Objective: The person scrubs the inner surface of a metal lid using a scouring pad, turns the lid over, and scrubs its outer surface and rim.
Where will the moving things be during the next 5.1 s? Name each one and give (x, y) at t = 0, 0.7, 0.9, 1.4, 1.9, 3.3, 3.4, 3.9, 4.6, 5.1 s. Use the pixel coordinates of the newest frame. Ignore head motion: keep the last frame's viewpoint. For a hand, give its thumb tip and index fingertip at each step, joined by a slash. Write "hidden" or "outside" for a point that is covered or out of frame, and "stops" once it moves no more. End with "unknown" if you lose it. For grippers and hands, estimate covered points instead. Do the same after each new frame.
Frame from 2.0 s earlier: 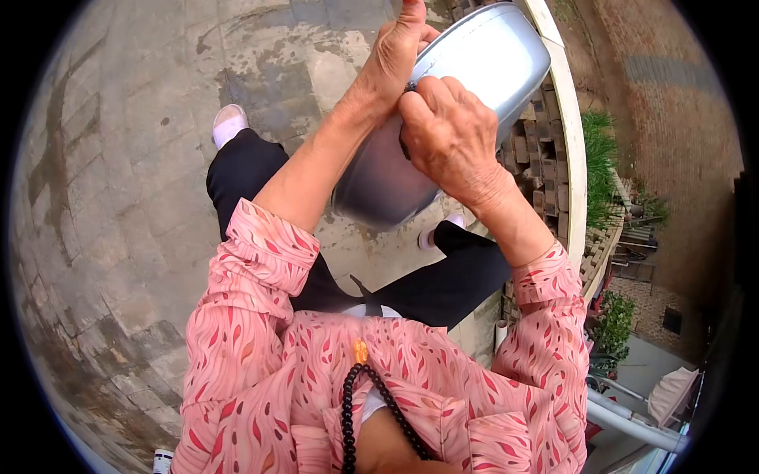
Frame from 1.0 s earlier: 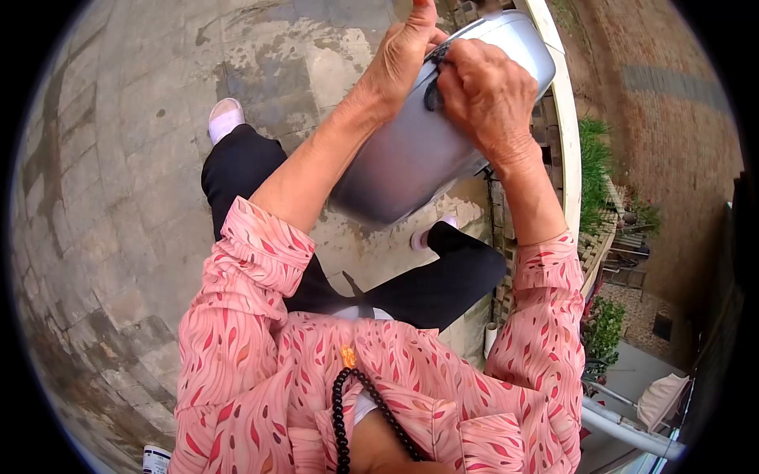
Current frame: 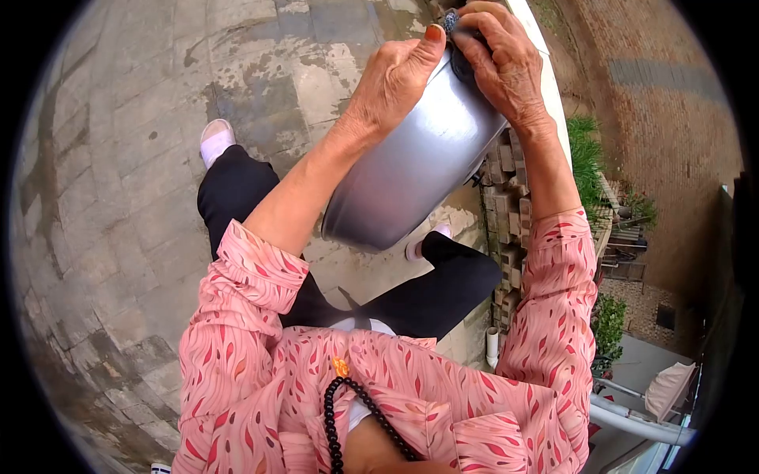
large silver metal lid with black knob: (417, 142) (441, 128) (455, 142) (457, 162) (458, 152) (441, 150) (444, 150) (453, 132) (448, 127) (442, 129)
dark gray scouring pad: (455, 38) (508, 32) (505, 63) (476, 109) (506, 96) (453, 95) (465, 91) (495, 112) (491, 95) (491, 103)
left hand: (435, 30)/(407, 80) (382, 112)/(390, 119) (412, 114)/(417, 123) (440, 127)/(436, 137) (437, 117)/(435, 121) (409, 68)/(431, 106) (414, 68)/(431, 107) (407, 83)/(416, 97) (388, 72)/(390, 89) (383, 77)/(387, 87)
right hand: (456, 34)/(462, 22) (512, 19)/(512, 22) (508, 56)/(513, 47) (477, 119)/(484, 112) (510, 102)/(513, 99) (461, 102)/(471, 110) (471, 99)/(478, 108) (495, 121)/(498, 116) (489, 105)/(497, 99) (491, 109)/(498, 105)

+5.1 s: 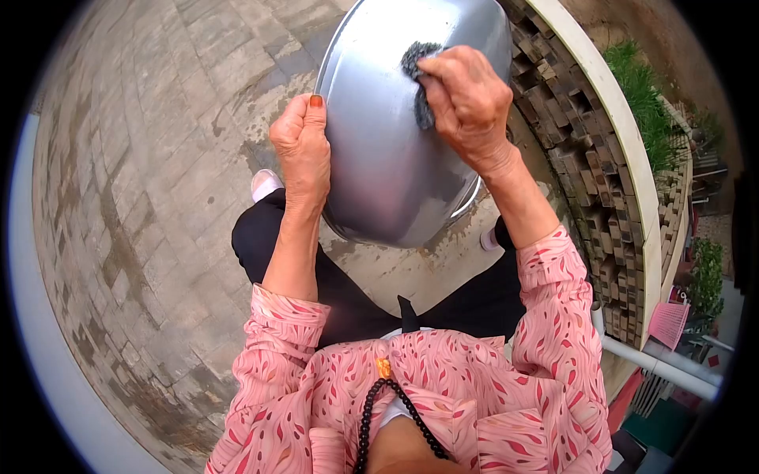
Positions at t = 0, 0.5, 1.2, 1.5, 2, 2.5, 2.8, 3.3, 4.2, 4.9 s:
large silver metal lid with black knob: (406, 116) (398, 130) (423, 100) (445, 98) (417, 99) (423, 106) (418, 122) (406, 129) (396, 135) (395, 142)
dark gray scouring pad: (420, 68) (404, 93) (396, 151) (430, 90) (483, 31) (443, 1) (413, 23) (401, 29) (395, 38) (352, 128)
left hand: (316, 100)/(330, 105) (312, 93)/(327, 105) (329, 84)/(339, 70) (378, 156)/(373, 109) (328, 150)/(338, 162) (345, 128)/(354, 131) (350, 128)/(357, 128) (356, 134)/(359, 137) (347, 135)/(359, 143) (343, 138)/(350, 141)
right hand: (427, 73)/(425, 66) (415, 103)/(408, 99) (405, 171)/(403, 162) (436, 118)/(439, 107) (489, 29)/(490, 24) (456, 17)/(459, 18) (426, 39)/(427, 39) (418, 33)/(419, 29) (407, 43)/(406, 37) (369, 141)/(367, 143)

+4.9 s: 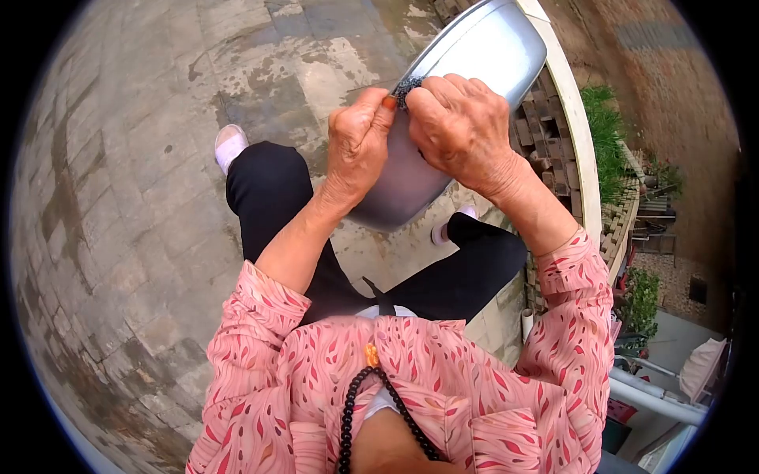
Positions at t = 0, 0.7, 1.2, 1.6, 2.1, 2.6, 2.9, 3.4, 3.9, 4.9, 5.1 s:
large silver metal lid with black knob: (441, 116) (429, 123) (439, 114) (440, 107) (433, 104) (375, 81) (404, 68) (414, 78) (430, 82) (460, 118) (443, 116)
dark gray scouring pad: (409, 90) (427, 68) (457, 19) (395, 55) (504, 115) (416, 167) (439, 160) (396, 35) outside (492, 92) (474, 86)
left hand: (395, 96)/(393, 103) (394, 91)/(391, 111) (378, 87)/(376, 122) (359, 83)/(362, 117) (354, 79)/(360, 85) (282, 63)/(297, 56) (301, 55)/(310, 62) (309, 68)/(318, 79) (348, 54)/(351, 80) (424, 108)/(428, 105) (422, 114)/(415, 104)
right hand: (420, 107)/(421, 108) (439, 77)/(445, 76) (461, 23)/(470, 31) (409, 72)/(415, 73) (509, 116)/(508, 113) (415, 171)/(413, 166) (450, 153)/(447, 150) (405, 77)/(397, 66) (410, 38)/(398, 12) (493, 111)/(494, 90) (470, 96)/(477, 70)

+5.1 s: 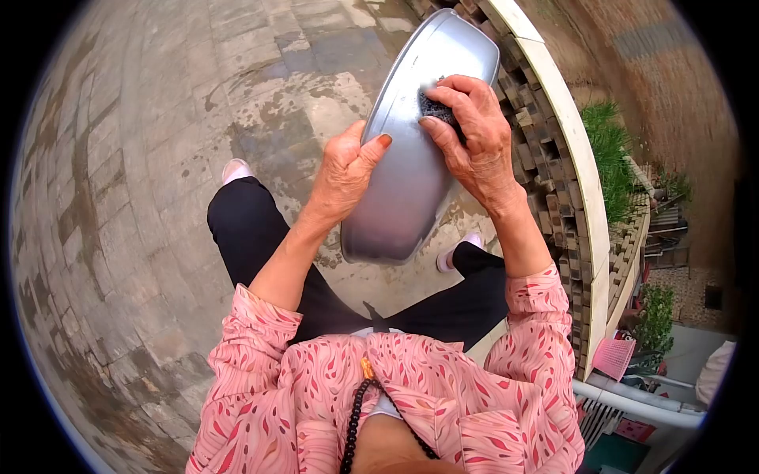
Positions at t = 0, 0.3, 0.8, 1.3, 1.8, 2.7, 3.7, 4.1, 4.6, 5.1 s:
dark gray scouring pad: (435, 109) (449, 59) (433, 86) (397, 122) (445, 75) (478, 83) (416, 159) (420, 138) (443, 52) (408, 67)
left hand: (392, 139)/(392, 132) (424, 170)/(407, 135) (425, 169)/(405, 143) (420, 162)/(394, 138) (411, 164)/(399, 136) (406, 162)/(391, 128) (387, 144)/(371, 117) (389, 143)/(370, 114) (409, 156)/(390, 129) (406, 148)/(383, 125)
right hand: (434, 119)/(435, 95) (449, 68)/(451, 53) (442, 91)/(443, 86) (410, 128)/(407, 126) (453, 87)/(448, 81) (481, 87)/(482, 82) (421, 168)/(423, 163) (426, 150)/(428, 145) (453, 59)/(450, 54) (420, 71)/(418, 67)

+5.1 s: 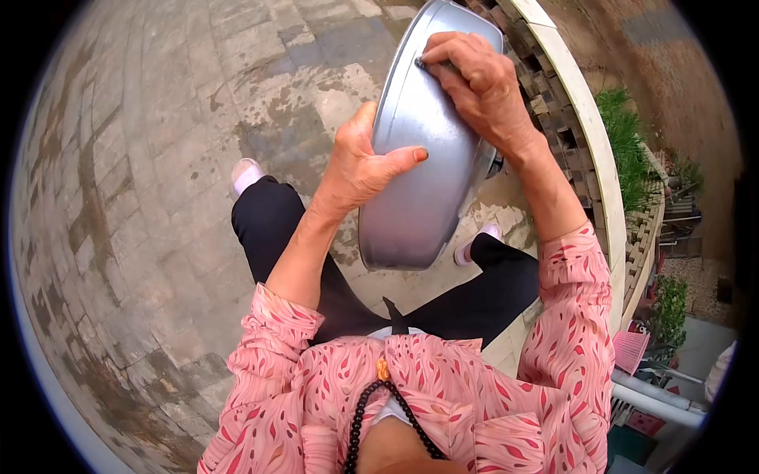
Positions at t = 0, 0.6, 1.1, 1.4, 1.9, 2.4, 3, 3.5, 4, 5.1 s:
large silver metal lid with black knob: (427, 136) (436, 134) (471, 123) (464, 127) (447, 139) (441, 145) (436, 143) (438, 142) (428, 134) (386, 107)
dark gray scouring pad: (423, 63) (409, 111) (500, 70) (492, 84) (466, 79) (455, 51) (421, 106) (420, 61) (429, 138) (477, 150)
left hand: (425, 152)/(399, 126) (353, 127)/(374, 136) (427, 101)/(426, 92) (427, 133)/(418, 120) (426, 127)/(419, 124) (427, 141)/(417, 134) (433, 143)/(415, 135) (427, 134)/(413, 123) (366, 98)/(378, 111) (275, 87)/(283, 88)
right hand: (438, 67)/(435, 63) (413, 130)/(416, 128) (502, 76)/(505, 71) (501, 88)/(500, 86) (476, 85)/(474, 79) (465, 58)/(468, 53) (436, 108)/(437, 106) (431, 64)/(429, 60) (437, 155)/(439, 153) (486, 144)/(483, 138)

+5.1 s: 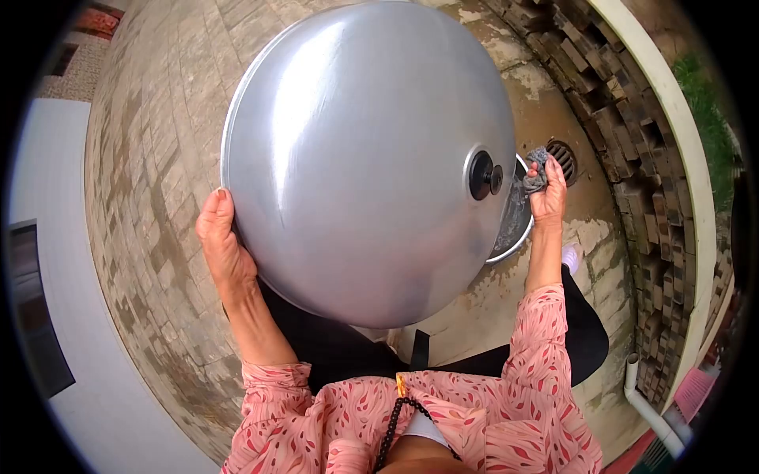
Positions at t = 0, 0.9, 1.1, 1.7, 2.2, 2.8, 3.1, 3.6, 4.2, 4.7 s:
large silver metal lid with black knob: (370, 164) (351, 216) (347, 221) (352, 208) (348, 219) (344, 225) (349, 224) (356, 224) (372, 186) (353, 201)
dark gray scouring pad: (537, 169) (283, 212) (354, 63) (297, 206) (301, 154) (294, 213) (296, 240) (331, 283) (298, 189) (292, 114)
left hand: (222, 192)/(235, 185) (264, 173)/(283, 183) (259, 180)/(280, 188) (260, 184)/(279, 184) (260, 183)/(276, 201) (263, 183)/(276, 203) (263, 181)/(279, 197) (261, 182)/(277, 193) (257, 182)/(275, 190) (264, 187)/(282, 193)
right hand: (548, 161)/(544, 152) (316, 246)/(290, 236) (375, 81)/(361, 66) (322, 212)/(311, 217) (332, 173)/(317, 170) (320, 204)/(301, 212) (321, 245)/(311, 257) (356, 295)/(343, 303) (323, 179)/(313, 186) (311, 118)/(308, 119)

